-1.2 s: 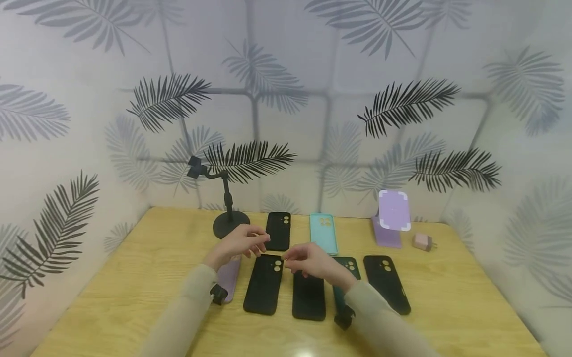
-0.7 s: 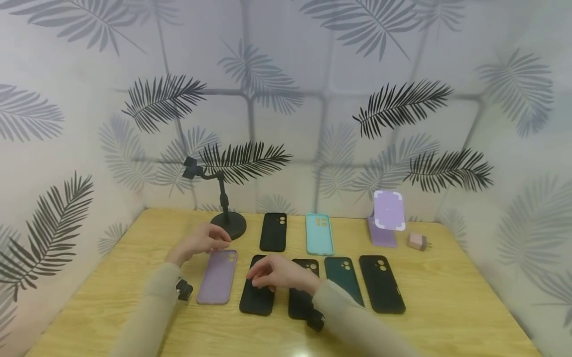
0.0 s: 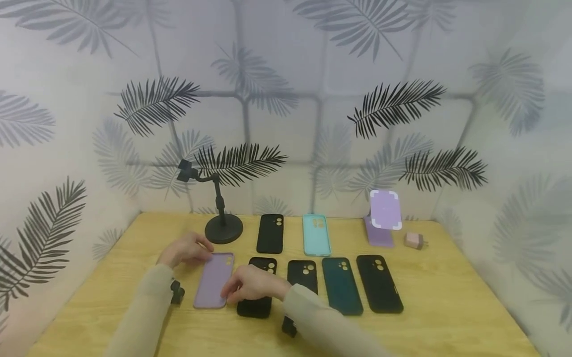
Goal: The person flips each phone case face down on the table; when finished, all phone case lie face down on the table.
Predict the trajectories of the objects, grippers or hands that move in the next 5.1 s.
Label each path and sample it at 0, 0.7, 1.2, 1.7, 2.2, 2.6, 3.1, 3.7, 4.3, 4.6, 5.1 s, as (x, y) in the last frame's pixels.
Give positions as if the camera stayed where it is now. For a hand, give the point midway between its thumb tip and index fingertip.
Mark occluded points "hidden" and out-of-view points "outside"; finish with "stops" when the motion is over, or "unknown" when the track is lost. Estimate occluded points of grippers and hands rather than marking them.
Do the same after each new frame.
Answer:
lilac phone case: (214, 280) (214, 279) (218, 274) (224, 273) (222, 277) (216, 280) stops
left hand: (219, 249) (220, 246) (230, 238) (236, 239) (233, 250) (229, 252) (227, 253) (228, 249) (249, 247) (256, 252) (256, 256)
right hand: (232, 289) (231, 290) (225, 278) (231, 279) (230, 274) (225, 279) (225, 286) (235, 272) (261, 263) (276, 259) (276, 261)

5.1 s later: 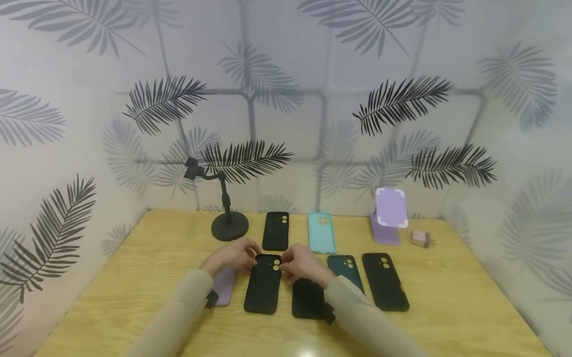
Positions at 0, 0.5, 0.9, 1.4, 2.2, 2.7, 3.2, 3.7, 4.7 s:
left hand: (261, 253) (262, 248) (264, 242) (269, 239) (269, 246) (262, 251) (259, 252) (258, 252) (268, 230)
right hand: (282, 258) (276, 257) (270, 257) (266, 252) (275, 245) (278, 248) (280, 255) (280, 256) (287, 236)

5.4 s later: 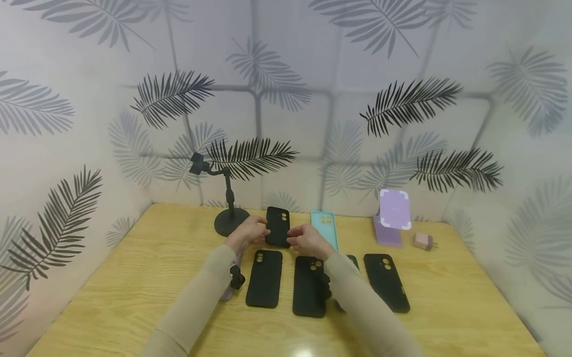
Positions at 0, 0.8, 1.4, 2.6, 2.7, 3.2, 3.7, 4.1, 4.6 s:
left hand: (271, 223) (281, 218) (283, 224) (273, 226) (273, 226) (276, 222) (291, 238) (296, 249) (297, 250)
right hand: (289, 232) (286, 223) (289, 219) (294, 231) (295, 231) (300, 230) (316, 243) (323, 252) (322, 258)

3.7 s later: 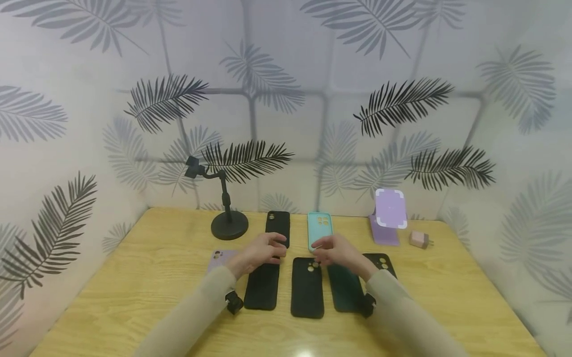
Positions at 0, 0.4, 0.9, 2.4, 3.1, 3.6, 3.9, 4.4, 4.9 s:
left hand: (288, 239) (292, 251) (294, 251) (300, 245) (299, 252) (296, 252) (295, 252) (293, 251) (298, 236)
right hand: (313, 244) (320, 253) (319, 259) (301, 256) (309, 251) (316, 257) (316, 257) (317, 257) (323, 242)

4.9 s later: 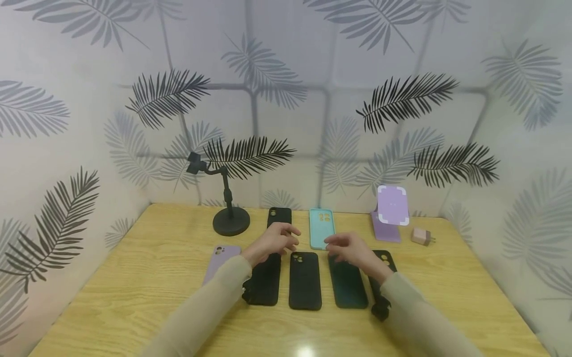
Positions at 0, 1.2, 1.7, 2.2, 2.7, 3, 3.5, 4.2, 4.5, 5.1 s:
left hand: (299, 233) (310, 225) (314, 221) (321, 218) (324, 219) (324, 220) (319, 225) stops
right hand: (324, 239) (333, 232) (328, 226) (324, 225) (324, 221) (324, 220) (331, 219) (335, 228) (335, 231) (345, 232)

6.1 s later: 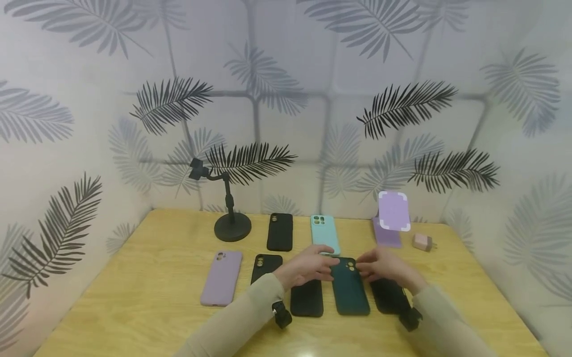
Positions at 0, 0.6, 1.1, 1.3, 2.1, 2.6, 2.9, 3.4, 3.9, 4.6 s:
left hand: (333, 249) (339, 249) (339, 257) (339, 256) (340, 248) (361, 255) (368, 259) (370, 258) (372, 256) (373, 262)
right hand: (352, 258) (342, 253) (353, 254) (355, 259) (364, 256) (383, 254) (389, 260) (388, 264) (376, 259) (386, 265)

